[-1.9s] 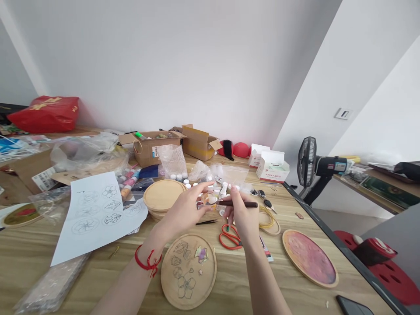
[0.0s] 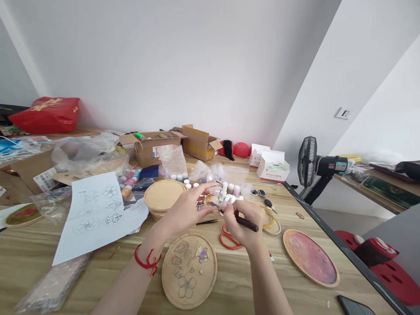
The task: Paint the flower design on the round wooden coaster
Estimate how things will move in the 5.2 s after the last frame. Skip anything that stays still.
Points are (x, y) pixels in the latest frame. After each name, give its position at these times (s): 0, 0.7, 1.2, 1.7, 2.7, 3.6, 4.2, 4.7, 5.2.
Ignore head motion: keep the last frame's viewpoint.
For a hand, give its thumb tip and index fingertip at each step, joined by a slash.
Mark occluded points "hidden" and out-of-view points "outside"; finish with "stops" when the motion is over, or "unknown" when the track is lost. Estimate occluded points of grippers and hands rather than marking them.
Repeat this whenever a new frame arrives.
dark brown pen-shaped craft tool: (240, 220) (235, 219) (234, 215) (232, 211) (231, 209) (232, 213) (229, 212) stops
left hand: (218, 209)/(219, 185) (216, 207)/(219, 186) (213, 206)/(217, 188) stops
right hand: (229, 205)/(231, 224) (225, 203)/(228, 221) (224, 201)/(231, 220) (221, 199)/(228, 217) (220, 198)/(224, 214) (218, 203)/(220, 218) (214, 202)/(216, 216) (213, 201)/(214, 211) (215, 199)/(219, 215)

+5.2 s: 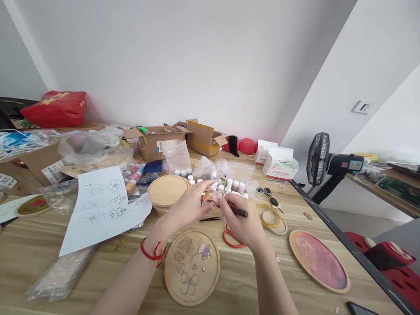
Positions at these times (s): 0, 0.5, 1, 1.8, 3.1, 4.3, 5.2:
dark brown pen-shaped craft tool: (234, 209) (234, 209) (231, 210) (231, 210) (247, 201) (232, 208) (233, 204)
small jar of orange paint: (208, 199) (209, 200) (209, 200) (208, 201) (205, 195) (204, 194) (201, 193)
left hand: (215, 204)/(217, 183) (214, 206)/(217, 181) (215, 208)/(219, 185) (212, 207)/(220, 187) (213, 201)/(216, 176) (212, 198)/(212, 175) (208, 197)/(209, 173)
right hand: (220, 198)/(223, 214) (221, 197)/(223, 212) (218, 199)/(222, 216) (219, 198)/(221, 212) (234, 184)/(229, 197) (219, 196)/(217, 209) (224, 190)/(218, 202)

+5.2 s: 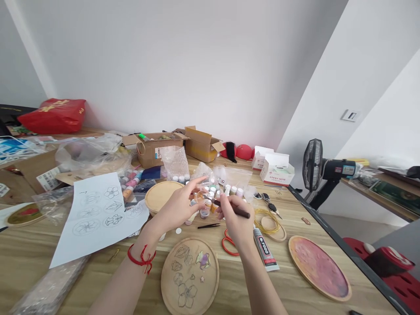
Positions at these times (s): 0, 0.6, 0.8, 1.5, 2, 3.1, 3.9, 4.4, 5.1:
left hand: (206, 202)/(207, 178) (209, 204)/(213, 183) (209, 203)/(211, 182) (210, 206)/(215, 185) (212, 205)/(213, 183) (210, 213)/(215, 186) (206, 210)/(214, 190) stops
right hand: (221, 195)/(216, 207) (227, 190)/(221, 203) (214, 204)/(214, 214) (218, 199)/(220, 205) (218, 202)/(215, 205) (220, 203)/(218, 212) (218, 205)/(215, 209) (218, 202)/(217, 212) (217, 208)/(214, 213)

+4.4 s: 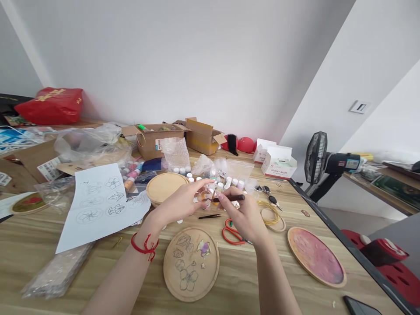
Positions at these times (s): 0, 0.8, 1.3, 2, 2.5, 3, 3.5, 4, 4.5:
dark brown pen-shaped craft tool: (228, 198) (229, 201) (229, 196) (235, 192) (230, 196) stops
right hand: (219, 193)/(218, 203) (219, 199)/(215, 204) (222, 192)/(221, 202) (229, 184)/(223, 190) (223, 191)/(220, 199) (222, 193)/(218, 198) (221, 195)/(218, 203) stops

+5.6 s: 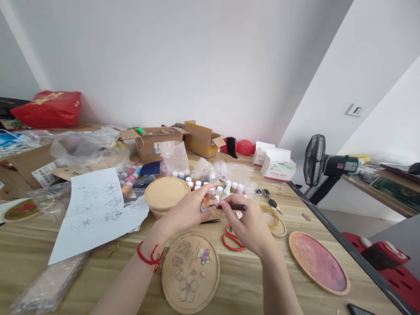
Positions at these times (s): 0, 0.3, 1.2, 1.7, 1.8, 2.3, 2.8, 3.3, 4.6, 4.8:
dark brown pen-shaped craft tool: (232, 207) (232, 205) (228, 203) (225, 203) (225, 203) (228, 201) (232, 204) (230, 213) (226, 219) (225, 217)
small jar of orange paint: (209, 202) (210, 203) (205, 199) (203, 203) (203, 204) (204, 202) (202, 195) (200, 194) (201, 201) (201, 202)
left hand: (215, 210)/(220, 186) (218, 210)/(223, 187) (214, 202)/(217, 183) (210, 212)/(214, 187) (211, 215)/(215, 188) (214, 213)/(218, 194) (209, 199)/(209, 176) (204, 201)/(208, 173) (204, 210)/(217, 184) (203, 210)/(217, 185)
right hand: (223, 202)/(220, 210) (223, 201)/(220, 209) (218, 200)/(213, 203) (217, 199)/(214, 207) (217, 198)/(214, 206) (220, 198)/(215, 203) (221, 202)/(215, 200) (218, 207)/(212, 209) (216, 218)/(209, 217) (217, 216)/(209, 215)

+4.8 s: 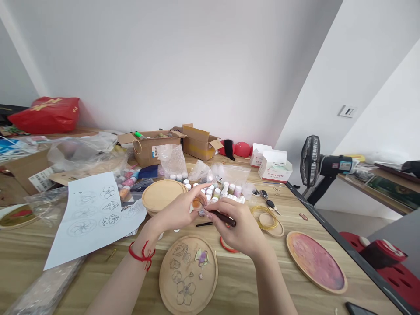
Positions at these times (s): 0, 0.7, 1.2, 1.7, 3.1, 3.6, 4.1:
dark brown pen-shaped craft tool: (220, 217) (220, 214) (221, 214) (224, 206) stops
right hand: (212, 216)/(205, 215) (210, 214)/(204, 212) (207, 214)/(205, 218) (211, 203)/(210, 212) (212, 204)/(212, 218) (214, 202)/(212, 214) (212, 203)/(209, 215)

